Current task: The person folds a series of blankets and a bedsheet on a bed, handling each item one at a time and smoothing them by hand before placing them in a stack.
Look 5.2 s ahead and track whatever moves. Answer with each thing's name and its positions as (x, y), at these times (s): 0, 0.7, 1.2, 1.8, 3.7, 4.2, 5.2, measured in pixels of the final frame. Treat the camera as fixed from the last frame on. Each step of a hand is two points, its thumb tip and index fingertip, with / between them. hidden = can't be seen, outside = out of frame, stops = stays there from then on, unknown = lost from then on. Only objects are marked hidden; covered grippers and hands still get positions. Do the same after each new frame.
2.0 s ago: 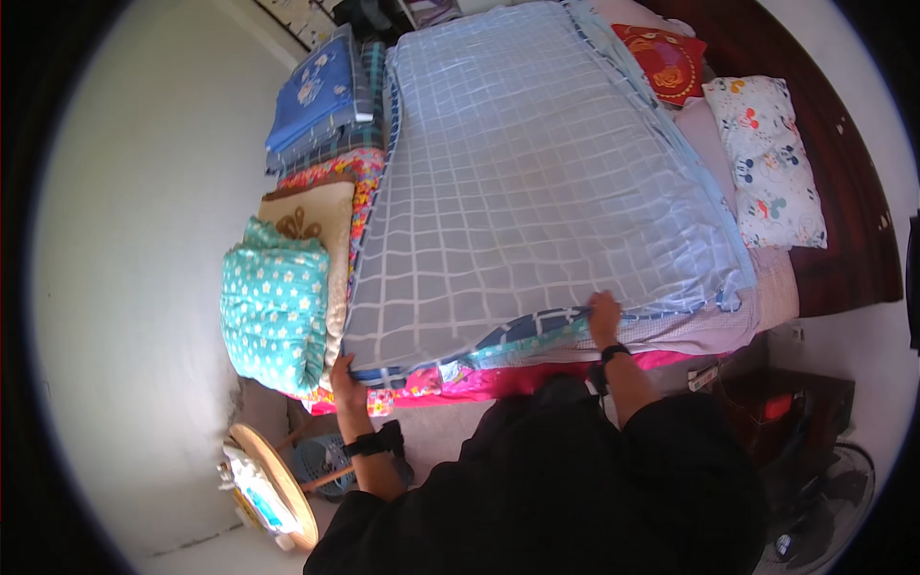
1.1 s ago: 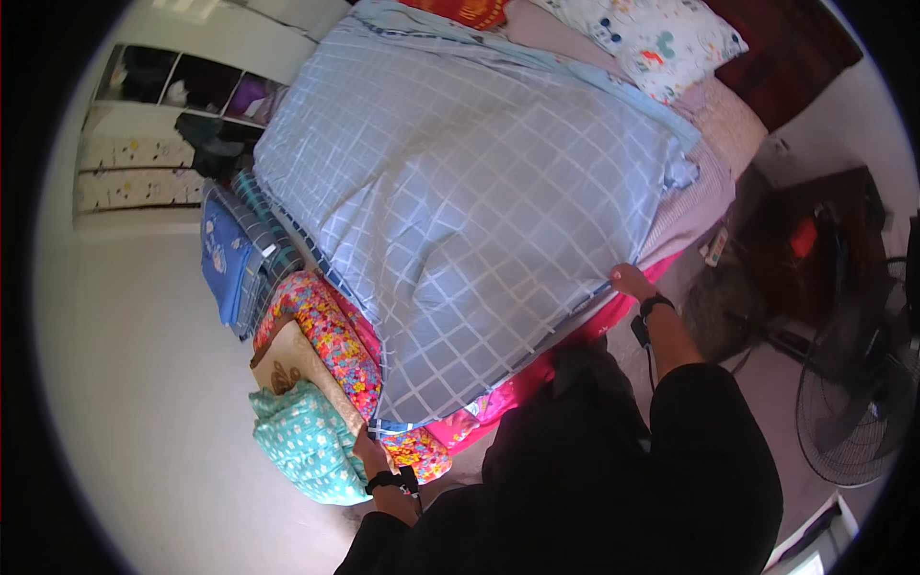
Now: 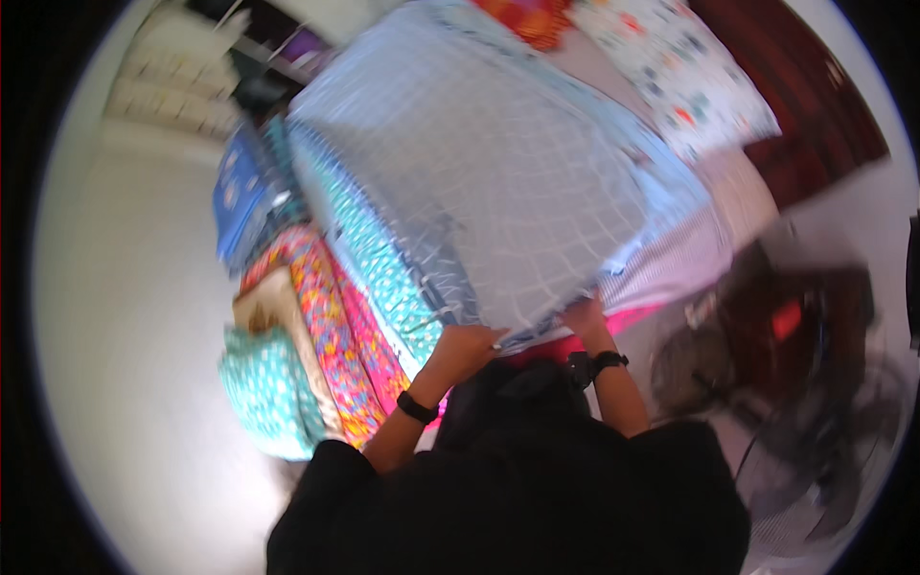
blue checked bedsheet: (482, 172) (396, 224) (405, 244) (354, 254) (310, 261) (346, 286) (366, 323)
left hand: (497, 347)/(506, 331) (396, 398)/(376, 370) (395, 426)/(389, 420) (371, 370)/(353, 362) (376, 316)/(372, 310) (254, 323)/(251, 315) (288, 433)/(287, 425)
right hand: (567, 310)/(581, 298) (705, 222)/(703, 193) (778, 136)/(777, 138) (536, 234)/(550, 229) (400, 310)/(389, 276) (453, 299)/(458, 290) (645, 248)/(639, 236)

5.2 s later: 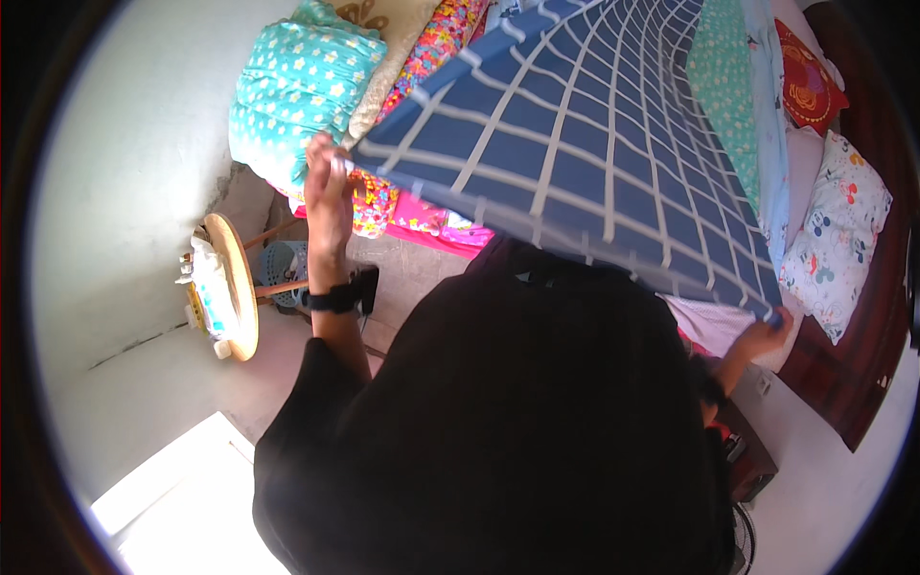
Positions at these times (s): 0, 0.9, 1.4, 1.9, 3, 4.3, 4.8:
blue checked bedsheet: (604, 137) (625, 96) (619, 132) (619, 130) (645, 124) (564, 121) (589, 119)
left hand: (344, 159)/(349, 147) (475, 208)/(467, 204) (510, 220)/(503, 216) (539, 198)/(528, 190) (591, 208)/(581, 200) (368, 230)/(353, 243) (397, 226)/(391, 216)
right hand: (771, 315)/(778, 307) (718, 323)/(719, 315) (707, 340)/(707, 334) (717, 381)/(720, 380) (765, 395)/(767, 397) (731, 313)/(728, 300) (723, 338)/(727, 326)

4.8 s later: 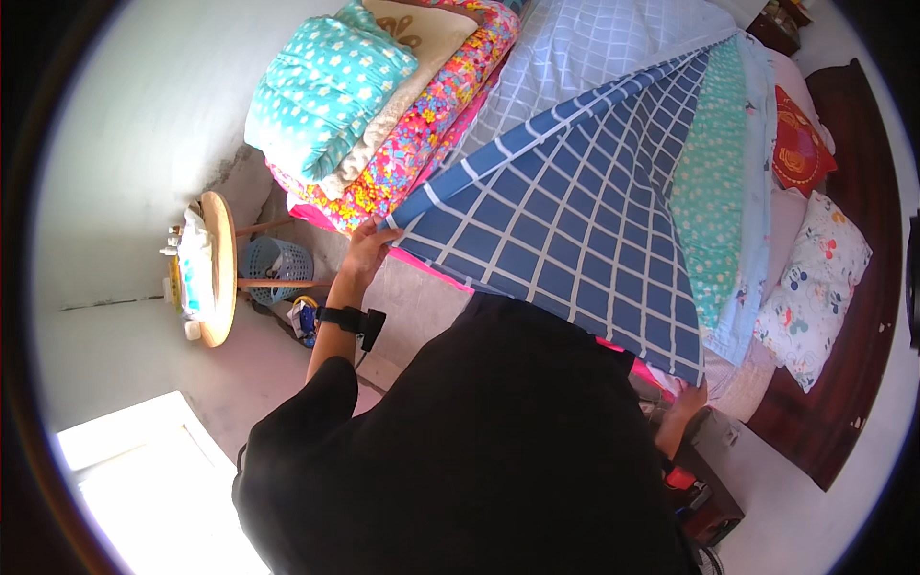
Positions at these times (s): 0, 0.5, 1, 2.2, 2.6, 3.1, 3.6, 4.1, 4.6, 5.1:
blue checked bedsheet: (589, 158) (588, 149) (588, 145) (598, 121) (595, 108) hidden hidden (659, 219) (626, 215) (620, 238)
left hand: (398, 230)/(394, 220) (416, 241)/(411, 241) (401, 206)/(406, 207) (414, 283)/(407, 292) (425, 284)/(416, 286) unknown
right hand: (694, 377)/(699, 366) (709, 352)/(706, 337) (708, 358)/(711, 347) (624, 379)/(632, 376) (627, 357)/(634, 353) unknown

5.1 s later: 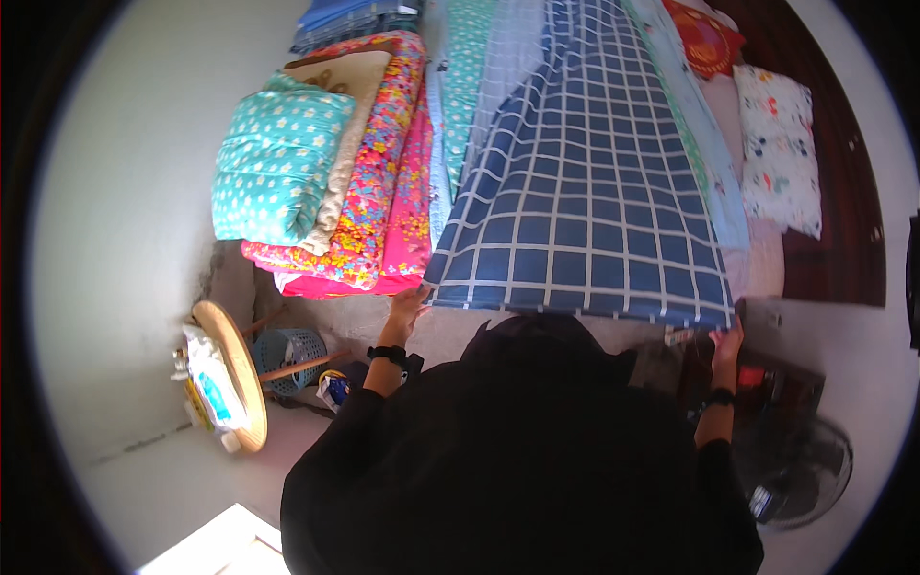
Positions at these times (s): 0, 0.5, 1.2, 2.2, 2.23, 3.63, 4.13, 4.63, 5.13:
blue checked bedsheet: (582, 158) (573, 162) (566, 135) (600, 64) stops
left hand: (427, 286)/(426, 290) (445, 309)/(445, 317) (470, 318)/(462, 324) (363, 424)/(367, 424) (354, 421)/(357, 420) (217, 248)/(218, 250) (234, 191)/(235, 193) (239, 150)/(239, 150) (271, 72)/(272, 73)
right hand: (730, 318)/(729, 310) (734, 321)/(735, 310) (729, 320)/(731, 324) (443, 224)/(450, 226) (428, 233)/(435, 234) (284, 197)/(288, 202) (268, 186)/(270, 192) (284, 56)/(285, 57) (315, 38)/(316, 41)

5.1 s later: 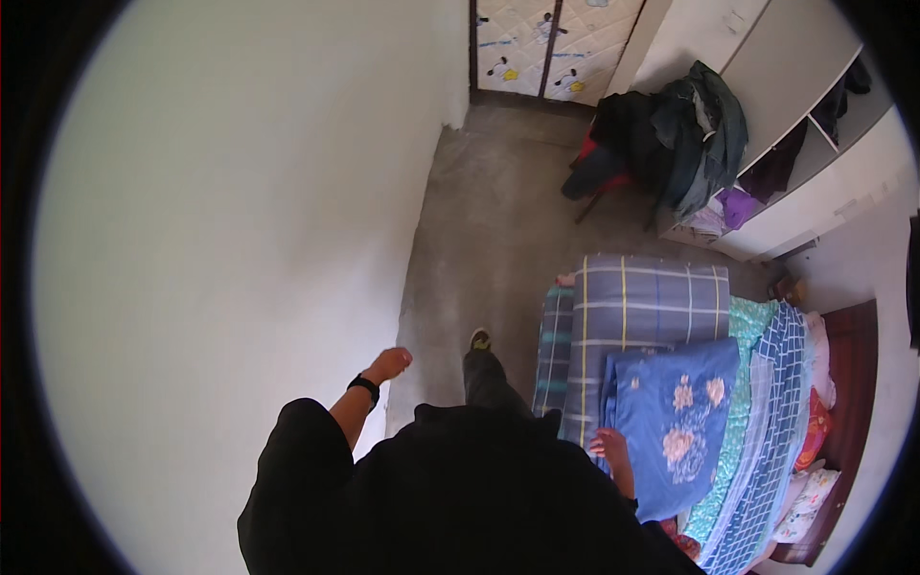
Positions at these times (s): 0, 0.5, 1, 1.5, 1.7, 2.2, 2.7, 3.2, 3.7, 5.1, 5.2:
blue checked bedsheet: (762, 431) (762, 431) (762, 431) (762, 431) (762, 431) (762, 431) (734, 400) (741, 376) (718, 380) (702, 361) (701, 364)
left hand: (405, 365)/(407, 366) (429, 267)/(426, 270) (620, 145)/(613, 144) (736, 224)/(731, 225) (749, 240)/(746, 240) (770, 267)/(768, 266) (783, 312)/(788, 321) (778, 284)/(774, 289) (780, 306)/(777, 304) (756, 286)/(751, 283) (758, 294)/(750, 290)
right hand: (599, 433)/(593, 434) (677, 264)/(691, 267) (646, 266)/(668, 283) (744, 277)/(749, 282) (748, 284)/(751, 293) (760, 333)/(758, 346) (780, 344)/(777, 347) (756, 281)/(753, 283) (773, 345)/(762, 348) (742, 358)/(737, 357) (746, 369)/(740, 368)

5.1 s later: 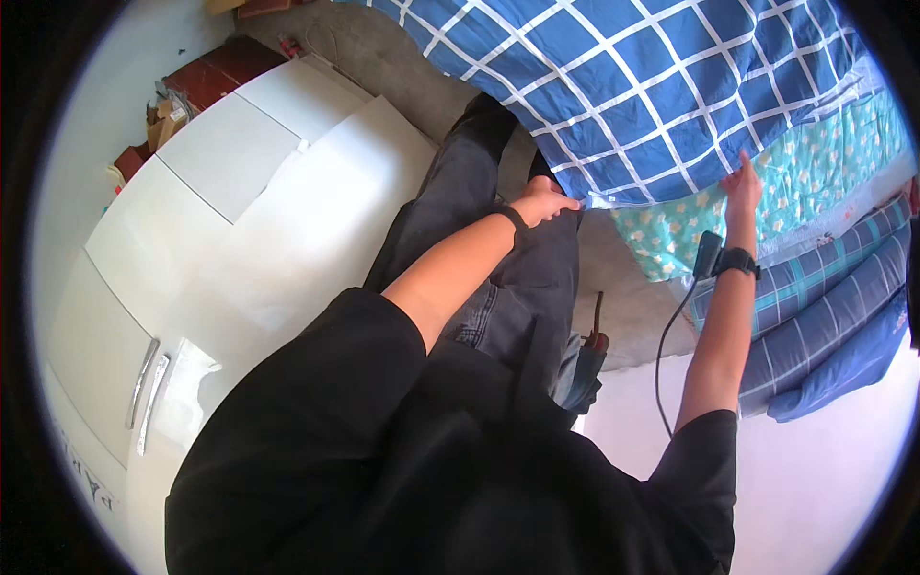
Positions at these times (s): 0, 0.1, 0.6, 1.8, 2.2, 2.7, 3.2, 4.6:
blue checked bedsheet: (676, 72) (678, 64) outside outside outside hidden hidden outside
left hand: (578, 208)/(565, 197) (586, 193)/(568, 177) (565, 199)/(556, 190) outside/(352, 3) outside (271, 28)/(277, 32) unknown
right hand: (742, 153)/(737, 157) (761, 134)/(754, 137) (807, 90)/(822, 97) (684, 170)/(690, 193) (592, 203)/(597, 203) (642, 262)/(644, 253) (718, 326)/(729, 297) (628, 348)/(626, 345)

